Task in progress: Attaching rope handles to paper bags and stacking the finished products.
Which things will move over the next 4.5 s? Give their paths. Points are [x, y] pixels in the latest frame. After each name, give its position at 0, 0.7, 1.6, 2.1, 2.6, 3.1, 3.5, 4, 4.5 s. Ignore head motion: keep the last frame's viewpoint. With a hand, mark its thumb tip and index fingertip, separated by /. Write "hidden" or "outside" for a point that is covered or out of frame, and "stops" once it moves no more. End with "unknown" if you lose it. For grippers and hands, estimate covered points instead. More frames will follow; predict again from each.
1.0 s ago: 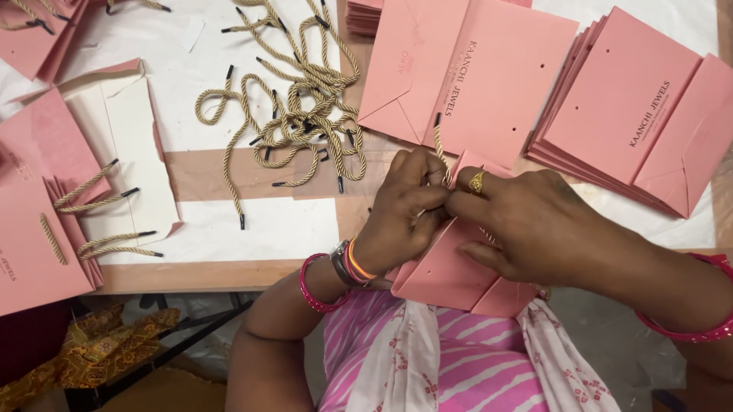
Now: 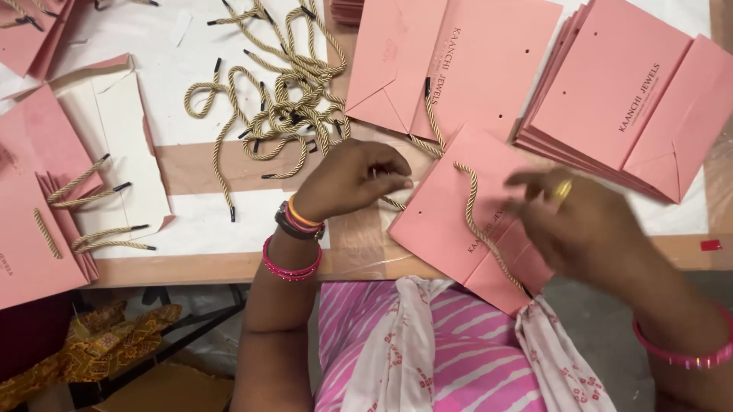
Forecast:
pink paper bag: [475, 220] [472, 169] [472, 177] [501, 184] [507, 193] [513, 196] [507, 196] [509, 192] [515, 187]
gold rope handle with black tips: [473, 224] [459, 186] [470, 170] [506, 167] [522, 175] [534, 185] [533, 188] [528, 189] [516, 185]
left hand: [407, 184]/[404, 176] [407, 137]/[397, 140] [403, 180]/[393, 168] [429, 212]/[446, 156] [438, 238]/[458, 186] [451, 221]/[465, 195] [455, 227]/[467, 196] [457, 223]/[460, 196] [459, 222]/[466, 190]
right hand: [519, 214]/[499, 200] [481, 296]/[468, 281] [454, 210]/[455, 199] [471, 200]/[473, 195] [479, 209]/[486, 213] [483, 220]/[500, 233] [478, 223]/[493, 237] [465, 222]/[484, 232] [472, 220]/[480, 235]

